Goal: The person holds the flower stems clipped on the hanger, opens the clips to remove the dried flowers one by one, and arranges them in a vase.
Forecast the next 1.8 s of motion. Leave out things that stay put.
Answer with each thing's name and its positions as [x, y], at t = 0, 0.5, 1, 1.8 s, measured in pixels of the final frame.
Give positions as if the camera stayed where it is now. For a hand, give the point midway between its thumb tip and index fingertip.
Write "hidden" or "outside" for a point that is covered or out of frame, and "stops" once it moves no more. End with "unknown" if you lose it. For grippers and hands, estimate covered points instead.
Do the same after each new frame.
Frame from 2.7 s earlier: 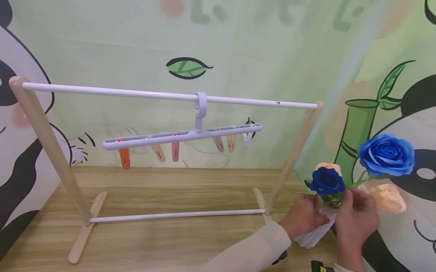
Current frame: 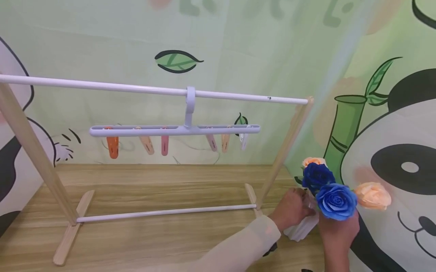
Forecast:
large bright blue rose: [336, 202] [325, 197] [337, 199] [333, 201]

